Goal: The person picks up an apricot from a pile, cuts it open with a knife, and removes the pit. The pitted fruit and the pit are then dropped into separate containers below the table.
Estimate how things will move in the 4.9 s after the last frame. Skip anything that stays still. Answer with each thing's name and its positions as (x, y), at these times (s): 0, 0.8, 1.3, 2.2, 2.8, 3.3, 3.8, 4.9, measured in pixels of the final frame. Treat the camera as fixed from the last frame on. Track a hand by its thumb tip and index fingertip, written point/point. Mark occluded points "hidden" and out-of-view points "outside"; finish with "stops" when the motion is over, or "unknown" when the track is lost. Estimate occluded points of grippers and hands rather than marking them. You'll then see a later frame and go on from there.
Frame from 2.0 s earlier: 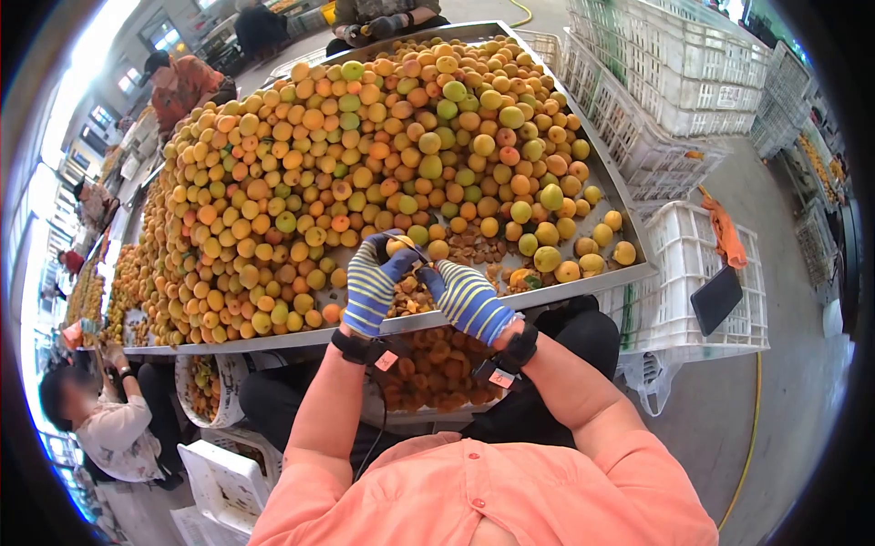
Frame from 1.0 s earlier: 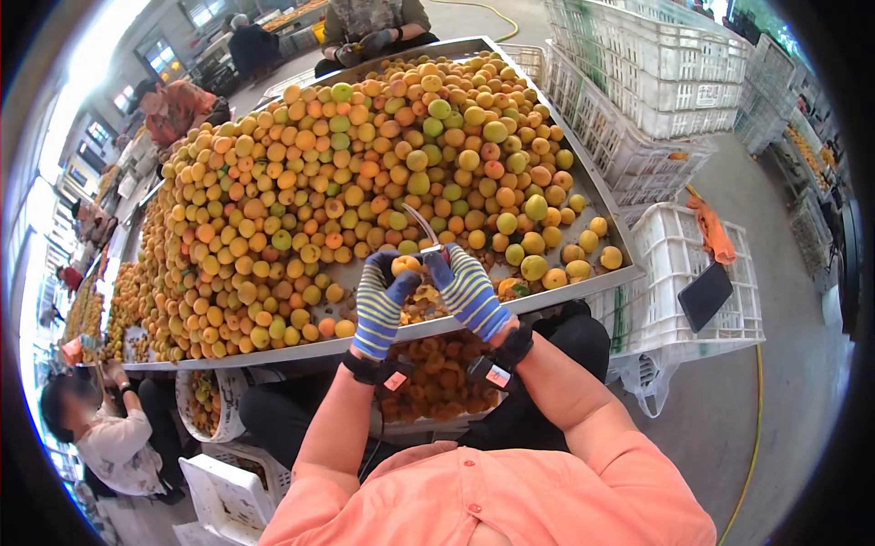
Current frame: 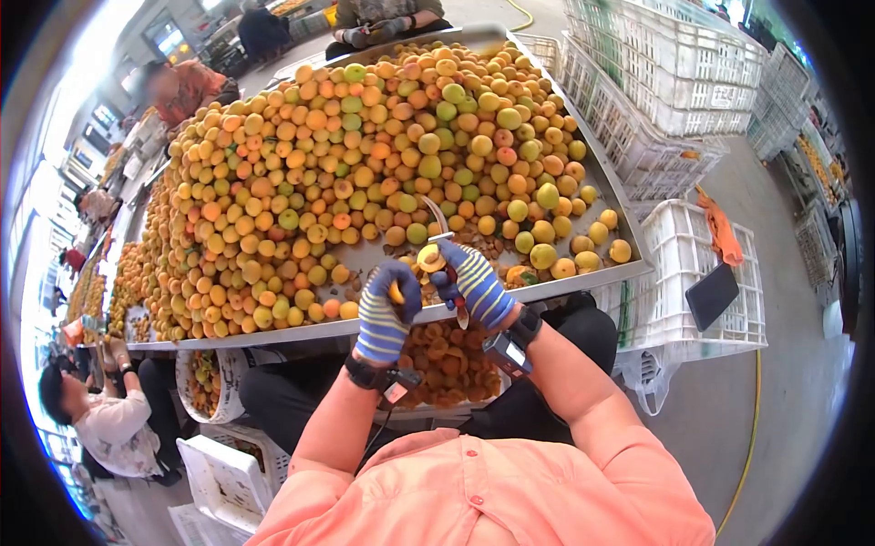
curved knife with red handle: (442, 231) (414, 262) (471, 218) (507, 208) (516, 200) (507, 195) (420, 276) (462, 212)
yellow-orange apricot: (413, 274) (413, 296) (423, 300) (456, 286) (461, 277) (445, 278) (417, 281) hidden
left hand: (394, 269)/(407, 279) (397, 296)/(405, 292) (417, 290)/(427, 282) (441, 265)/(466, 271) (440, 254)/(468, 272) (424, 247)/(451, 260) (400, 261)/(421, 260) (415, 323)/(421, 325)
right hand: (444, 240)/(433, 259) (413, 284)/(422, 284) (448, 229)/(448, 252) (483, 207)/(474, 233) (495, 197)/(494, 226) (490, 194)/(495, 223) (415, 285)/(417, 266) (460, 227)/(472, 214)

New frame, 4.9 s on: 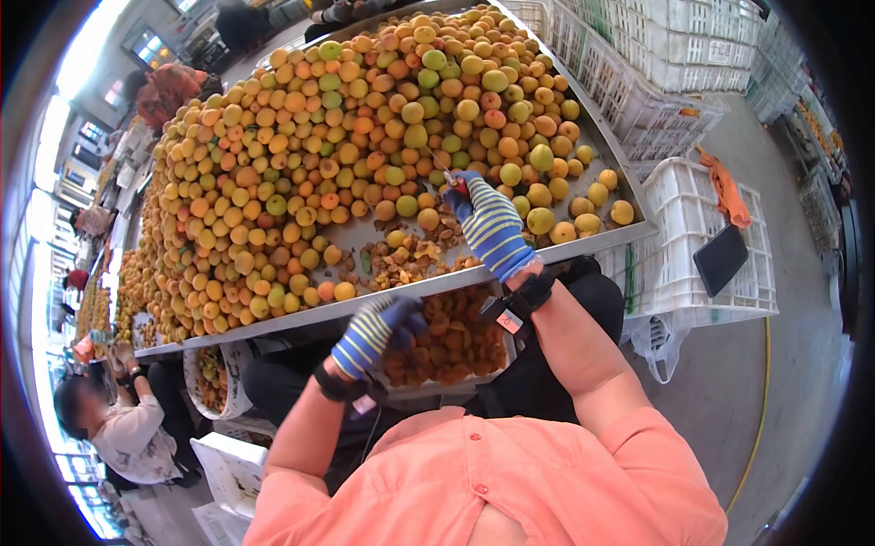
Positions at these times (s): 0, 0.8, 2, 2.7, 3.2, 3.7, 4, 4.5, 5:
curved knife with red handle: (448, 179) (435, 181) (409, 213) (407, 227) stops
orange apricot: (384, 210) (379, 208) (400, 230) (389, 222) (389, 217) (394, 212) (389, 216) (386, 219) (394, 217)
left hand: (408, 300)/(416, 302) (366, 200)/(384, 194) (385, 213)/(404, 220) (370, 204)/(396, 214) (367, 205)/(401, 202) (373, 206)/(414, 205) (392, 212)/(399, 208) (382, 210)/(399, 206) (381, 202)/(402, 211)
right hand: (447, 195)/(459, 181) (440, 202)/(441, 207) (425, 213)/(430, 246) (411, 243)/(420, 247) (411, 243)/(425, 240) (415, 238)/(431, 239) (412, 241)/(430, 243) (412, 246)/(427, 243) (413, 241)/(421, 237)

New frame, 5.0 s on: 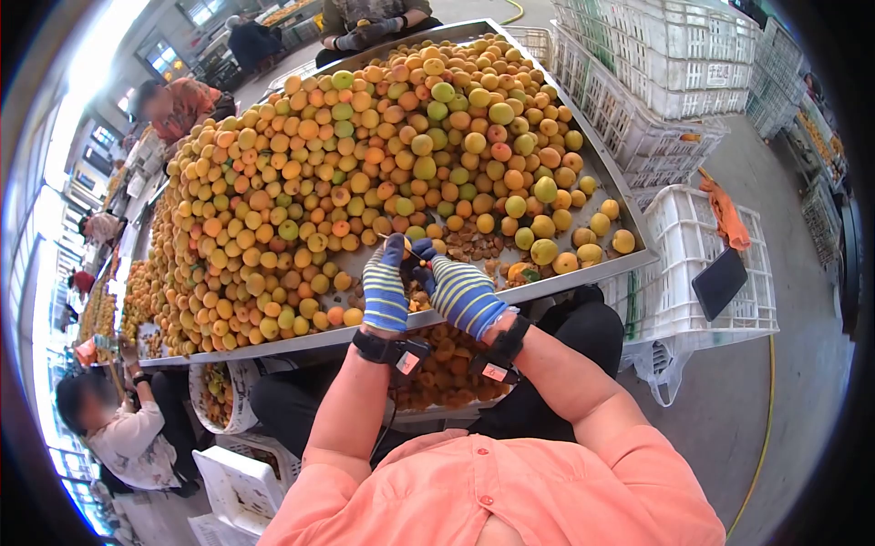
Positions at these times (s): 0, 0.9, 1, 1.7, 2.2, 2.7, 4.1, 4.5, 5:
curved knife with red handle: (416, 255) (426, 232) (413, 249) (434, 238) (413, 257) (473, 212) (465, 200) (434, 231) (431, 236)
orange apricot: (403, 248) (391, 256) (408, 270) (427, 267) (415, 291) (446, 307) (421, 282) (426, 321) hidden
left hand: (392, 234)/(411, 243) (382, 257)/(392, 253) (399, 270)/(413, 267) (436, 341)/(445, 335) (405, 290)/(416, 280) (430, 284)/(454, 284) (411, 256)/(435, 274) (414, 300)/(435, 310) (383, 333)/(394, 339)
right hand: (421, 272)/(429, 268) (422, 254)/(430, 251) (412, 271)/(417, 261) (428, 259)/(428, 263) (409, 280)/(412, 272) (449, 221)/(448, 243) (445, 218)/(449, 239) (424, 253)/(433, 252) (429, 254)/(445, 243)

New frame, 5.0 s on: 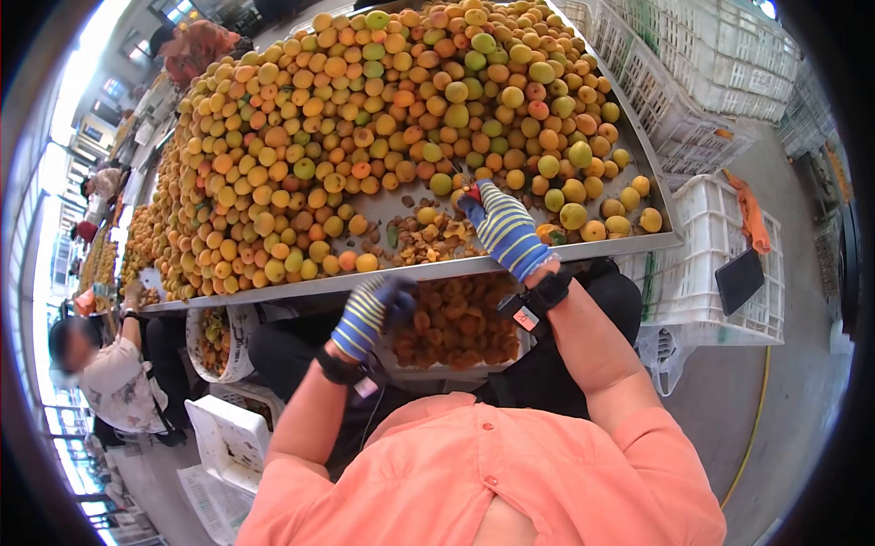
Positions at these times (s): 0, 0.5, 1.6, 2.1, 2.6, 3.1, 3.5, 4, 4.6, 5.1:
curved knife with red handle: (463, 183) (463, 185) (445, 204) (443, 197) (434, 213) stops
orange apricot: (358, 225) hidden (430, 221) (420, 205) (418, 206) (422, 201) (413, 201) (418, 208) (420, 212) (425, 208)
left hand: (402, 282)/(413, 289) (371, 236)/(360, 210) (425, 217)/(434, 208) (406, 197)/(423, 189) (404, 202)/(416, 191) (400, 188)/(445, 189) (421, 199)/(431, 194) (413, 201)/(439, 199) (411, 196)/(434, 203) (420, 190)/(434, 193)
right hand: (461, 201)/(478, 192) (462, 200)/(481, 194) (451, 222)/(450, 225) (468, 197)/(469, 238) (442, 231)/(445, 243) (440, 228)/(451, 236) (439, 231)/(449, 242) (440, 230)/(452, 241) stops

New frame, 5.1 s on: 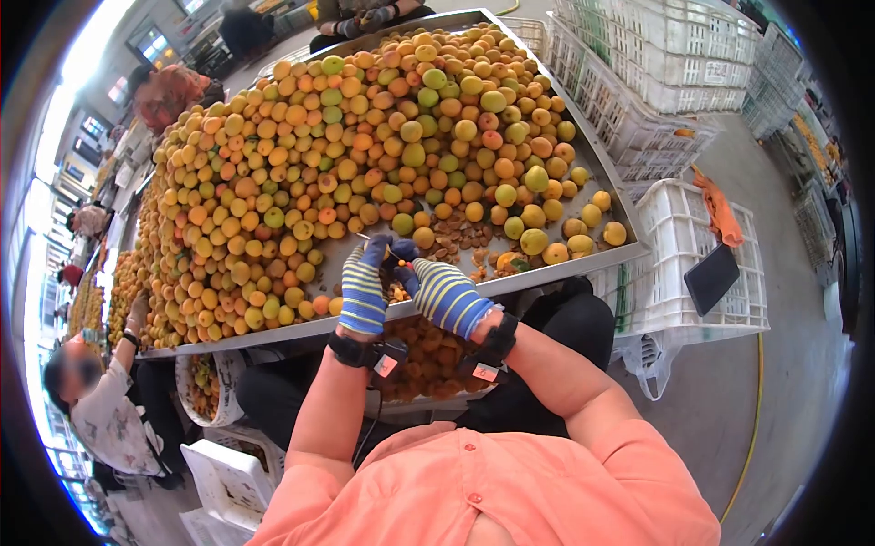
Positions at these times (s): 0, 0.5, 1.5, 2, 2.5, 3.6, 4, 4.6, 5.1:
curved knife with red handle: (396, 257) (393, 265) (407, 242) (484, 190) (497, 189) (386, 273) (442, 204) (427, 207) (420, 211)
orange apricot: (381, 253) (372, 257) (396, 266) (434, 284) (441, 274) (408, 290) (423, 348) hidden hidden
left hand: (376, 235)/(391, 236) (364, 248)/(374, 237) (381, 256)/(395, 236) (408, 253)/(443, 270) (420, 246)/(444, 257) (391, 265)/(418, 269) (408, 327)/(429, 329) (355, 224)/(369, 197) (382, 223)/(384, 208)
right hand: (399, 272)/(414, 275) (394, 274)/(413, 305) (406, 263)/(422, 251) (460, 196)/(453, 228) (480, 190)/(480, 227) (413, 277)/(421, 267) (443, 217)/(462, 211) (433, 224)/(449, 218) (425, 226)/(426, 230)

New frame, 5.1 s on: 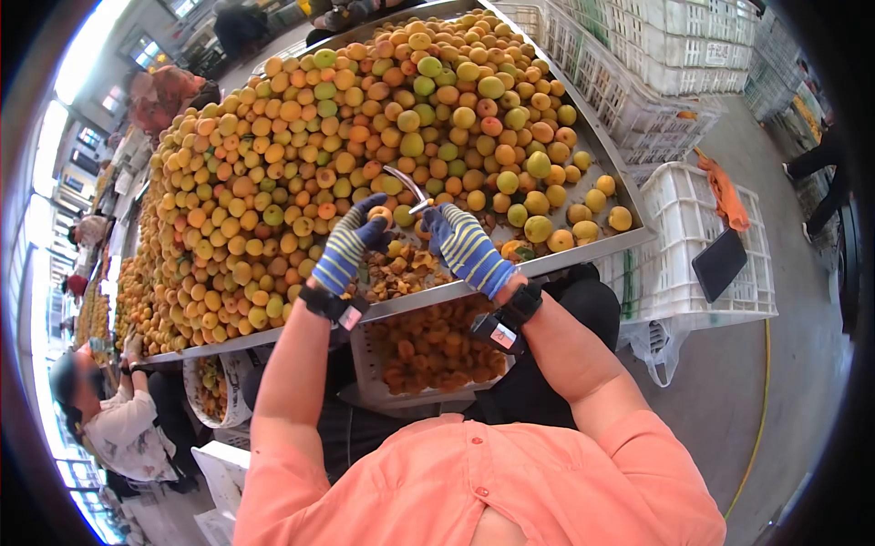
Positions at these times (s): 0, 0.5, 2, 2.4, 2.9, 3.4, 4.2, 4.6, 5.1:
curved knife with red handle: (420, 202) (411, 218) (402, 237) (407, 246) (409, 246) (400, 246) (413, 245) (419, 205) (432, 202)
orange apricot: (380, 217) (400, 242) (378, 235) (392, 242) (389, 237) (385, 242) (366, 241) (405, 241) (402, 261)
left hand: (382, 216)/(383, 200) (375, 224)/(402, 227) (355, 219)/(385, 223) (384, 224)/(396, 232) (382, 228)/(402, 218) (366, 232)/(391, 225) (362, 235)/(370, 227) (390, 240)/(404, 220) (384, 251)/(402, 239)
right hand: (425, 218)/(427, 222) (417, 235)/(420, 239) (413, 254)/(417, 257) (407, 259)/(420, 260) (409, 258)/(422, 260) (400, 262)/(415, 261) (414, 266)/(435, 264) (413, 231)/(431, 226) (417, 225)/(428, 224)

